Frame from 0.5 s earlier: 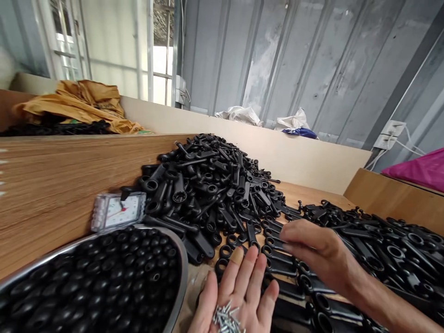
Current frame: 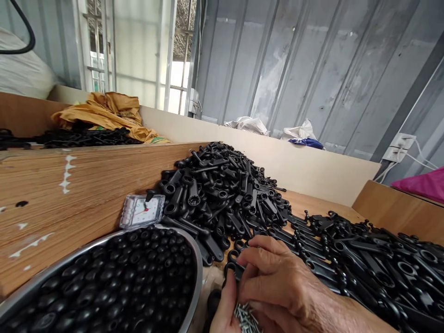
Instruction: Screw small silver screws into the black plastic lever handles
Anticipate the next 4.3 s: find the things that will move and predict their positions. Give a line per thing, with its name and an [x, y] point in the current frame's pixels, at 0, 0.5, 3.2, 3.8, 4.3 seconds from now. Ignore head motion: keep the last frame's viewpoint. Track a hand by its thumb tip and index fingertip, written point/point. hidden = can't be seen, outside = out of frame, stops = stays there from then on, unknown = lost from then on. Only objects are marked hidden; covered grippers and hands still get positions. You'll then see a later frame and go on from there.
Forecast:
left hand: [247, 267]/[253, 240] [233, 269]/[251, 254] [225, 273]/[250, 254] [231, 272]/[249, 257] [237, 274]/[264, 265]
right hand: [247, 290]/[247, 312] [256, 310]/[246, 315] [298, 247]/[292, 248] outside [248, 314]/[241, 328]

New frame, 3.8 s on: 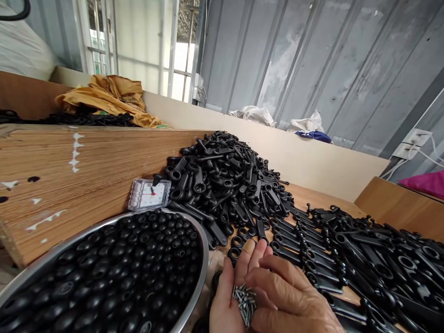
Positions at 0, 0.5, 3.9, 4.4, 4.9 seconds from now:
left hand: [235, 256]/[254, 243] [242, 257]/[268, 251] unknown
right hand: [259, 310]/[256, 326] [252, 293]/[244, 305] unknown

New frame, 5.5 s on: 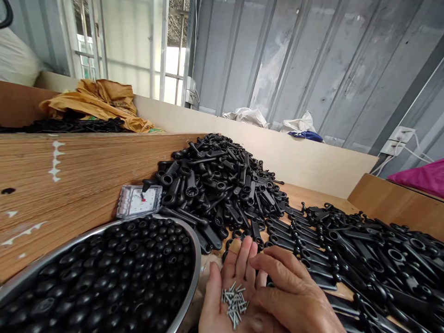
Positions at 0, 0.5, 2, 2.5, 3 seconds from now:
right hand: [250, 308]/[248, 305] [243, 279]/[244, 298] [312, 256]/[314, 263] [303, 255]/[301, 261] [302, 253]/[297, 261]

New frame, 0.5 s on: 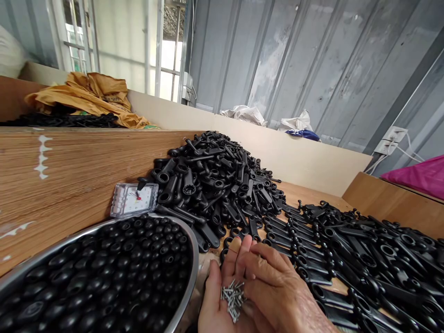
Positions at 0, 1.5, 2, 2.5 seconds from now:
right hand: [241, 277]/[242, 296] [309, 253]/[310, 260] [300, 252]/[298, 258] [299, 250]/[294, 258]

